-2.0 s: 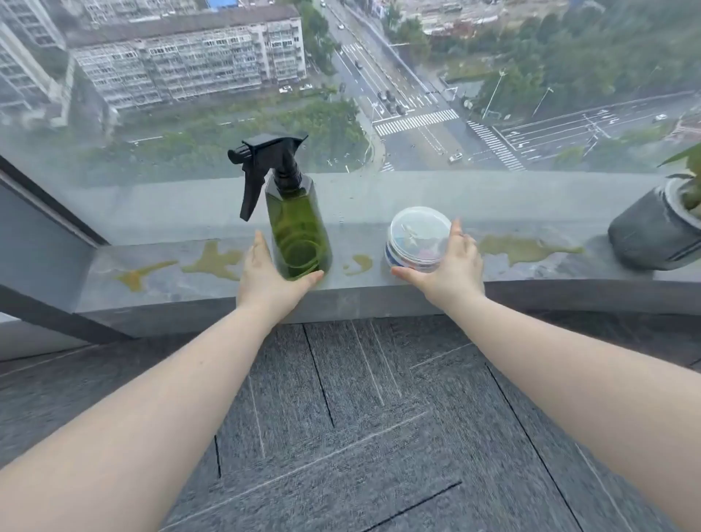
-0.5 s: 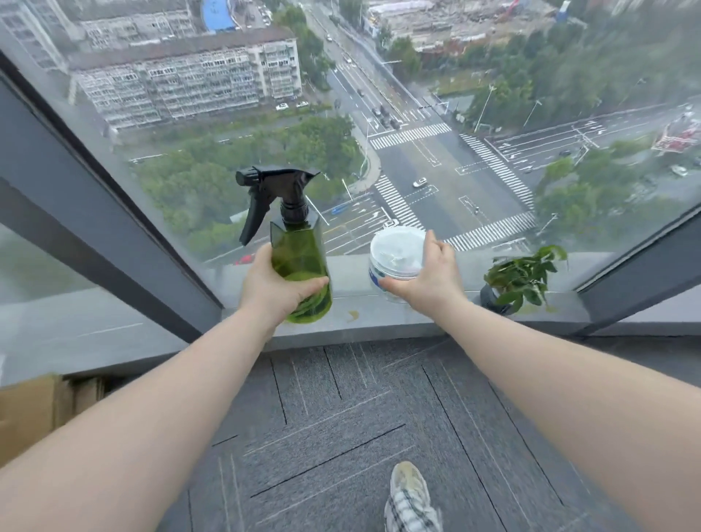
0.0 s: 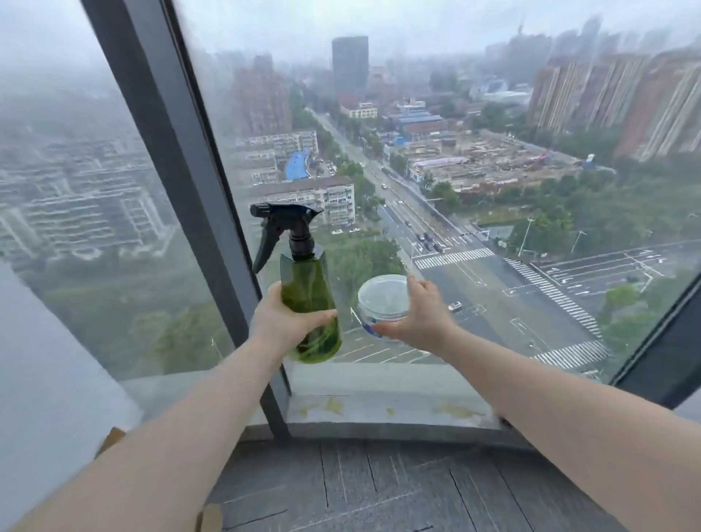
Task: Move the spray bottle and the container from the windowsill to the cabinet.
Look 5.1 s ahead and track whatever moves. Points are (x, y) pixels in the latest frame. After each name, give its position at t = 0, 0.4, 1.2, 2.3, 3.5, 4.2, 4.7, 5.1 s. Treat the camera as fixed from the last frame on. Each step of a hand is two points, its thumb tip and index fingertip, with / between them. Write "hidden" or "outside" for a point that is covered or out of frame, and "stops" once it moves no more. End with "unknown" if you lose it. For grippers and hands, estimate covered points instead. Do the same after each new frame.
green spray bottle with black trigger: (306, 290) (91, 486) hidden hidden hidden hidden hidden hidden
round clear plastic container with lid: (384, 305) (308, 414) hidden hidden hidden hidden hidden hidden
left hand: (339, 310)/(305, 291) (187, 491)/(107, 461) unknown
right hand: (367, 327)/(409, 276) (285, 461)/(332, 313) unknown

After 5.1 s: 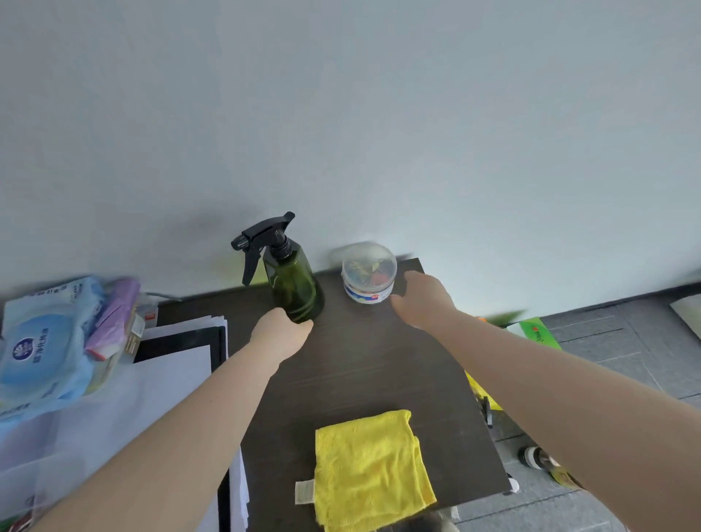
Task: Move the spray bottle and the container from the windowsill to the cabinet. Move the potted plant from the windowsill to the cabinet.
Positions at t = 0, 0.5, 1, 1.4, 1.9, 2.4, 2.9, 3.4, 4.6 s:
left hand: (309, 318)/(297, 325) (511, 316)/(476, 321) outside outside unknown
right hand: (400, 294)/(407, 290) (636, 330)/(614, 315) outside unknown

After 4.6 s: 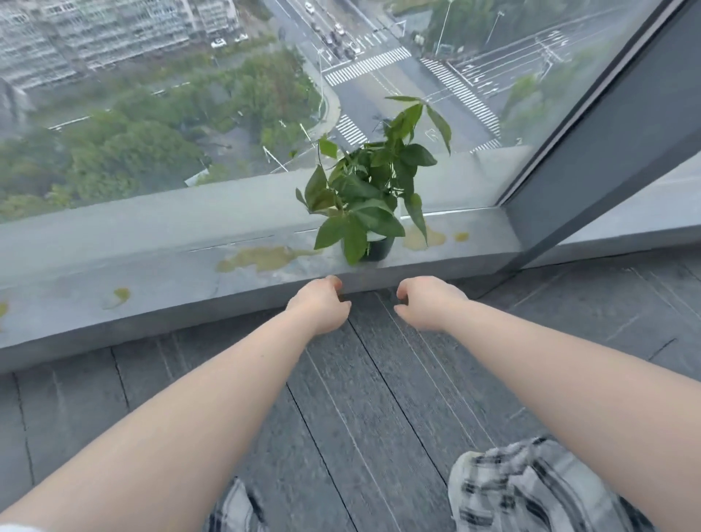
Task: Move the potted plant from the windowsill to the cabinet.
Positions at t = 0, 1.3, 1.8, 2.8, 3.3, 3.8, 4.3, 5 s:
left hand: (348, 298)/(337, 279) (354, 252)/(341, 237) (347, 253)/(339, 232) unknown
right hand: (399, 302)/(399, 296) (377, 253)/(381, 234) (370, 257)/(369, 233) unknown

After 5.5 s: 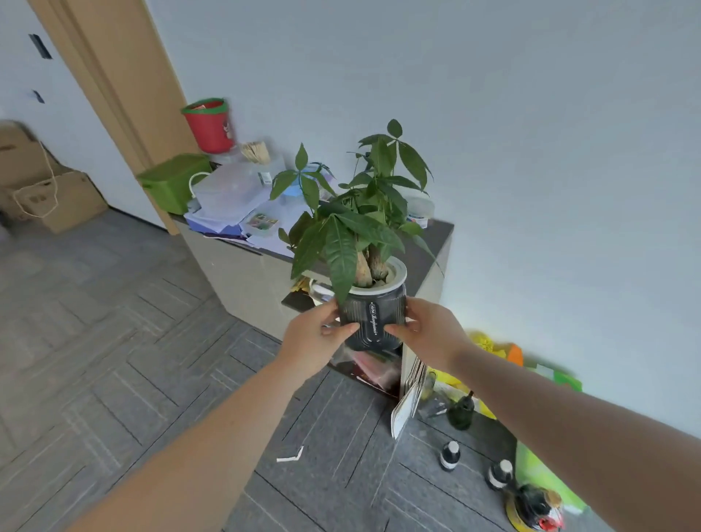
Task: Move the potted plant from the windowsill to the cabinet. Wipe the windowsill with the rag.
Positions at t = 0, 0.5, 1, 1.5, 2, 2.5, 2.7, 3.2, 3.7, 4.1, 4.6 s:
leafy plant in dark pot: (369, 270) (364, 198) (379, 191) (387, 204) (385, 207) (385, 206) (385, 206) (385, 206) (385, 206) (385, 206) hidden
yellow rag: (362, 270) (362, 270) (362, 270) (362, 270) (362, 270) (362, 270) (361, 269) (359, 262) (391, 263) (545, 387) outside
left hand: (359, 325)/(356, 305) (353, 230)/(352, 221) (362, 216)/(363, 210) (369, 224)/(367, 223) (364, 233)/(357, 233) (364, 243)/(365, 240) (363, 252)/(366, 246) (361, 249)/(362, 244) (389, 255)/(390, 253) (541, 362)/(546, 356) outside
right hand: (391, 328)/(384, 311) (370, 237)/(371, 231) (378, 223)/(383, 219) (384, 233)/(392, 226) (382, 233)/(391, 223) (381, 248)/(392, 251) (371, 257)/(385, 255) (382, 256)/(382, 253) (416, 262)/(412, 261) (592, 400)/(581, 398) outside

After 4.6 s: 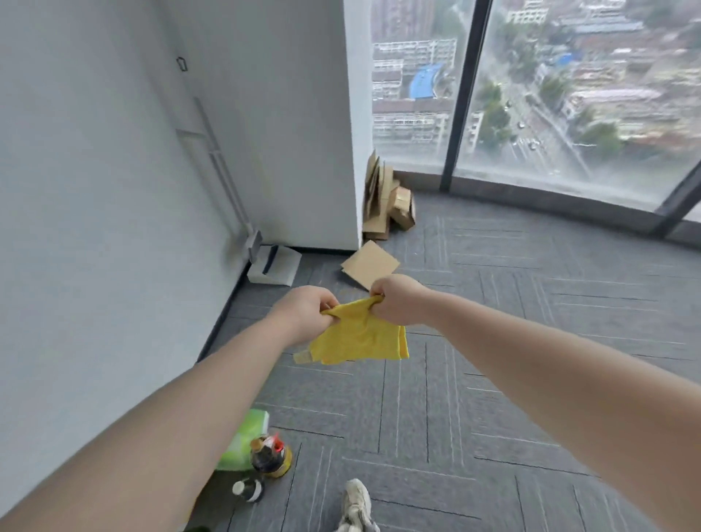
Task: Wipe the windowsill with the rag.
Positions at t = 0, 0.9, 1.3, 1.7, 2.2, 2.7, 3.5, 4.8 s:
yellow rag: (358, 332) (500, 181) (508, 138) (519, 116) (516, 112) (499, 142) (484, 173) (470, 172)
left hand: (342, 317)/(344, 315) (492, 170)/(492, 170) (500, 128)/(502, 128) (511, 106)/(512, 106) (508, 107)/(510, 108) (490, 139)/(493, 140) (476, 169)/(477, 170) (463, 171)/(462, 173)
right hand: (379, 305)/(372, 310) (519, 170)/(516, 174) (523, 126)/(523, 128) (530, 104)/(529, 108) (521, 105)/(521, 108) (504, 136)/(505, 136) (486, 167)/(488, 168) (463, 176)/(462, 172)

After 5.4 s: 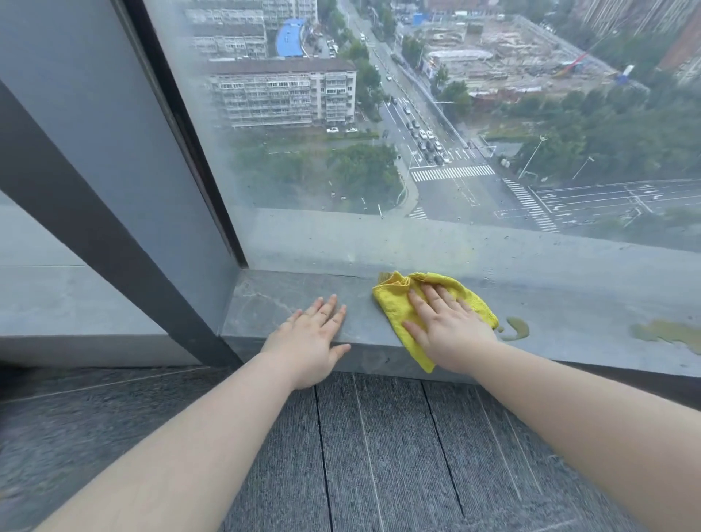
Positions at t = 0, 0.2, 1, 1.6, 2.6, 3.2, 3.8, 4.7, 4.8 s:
yellow rag: (432, 310) (398, 307) (443, 314) (597, 333) (563, 329) (635, 339) outside outside outside
left hand: (349, 338)/(344, 297) (346, 337)/(344, 298) (347, 335)/(347, 298) (498, 351)/(491, 308) (501, 351)/(491, 309) (571, 348)/(556, 304) (653, 368)/(651, 326) (668, 370)/(670, 325) (669, 371)/(670, 325)
right hand: (405, 318)/(411, 285) (371, 318)/(372, 284) (412, 326)/(402, 296) (563, 329)/(558, 300) (532, 336)/(521, 304) (602, 330)/(603, 304) outside (697, 348)/outside outside

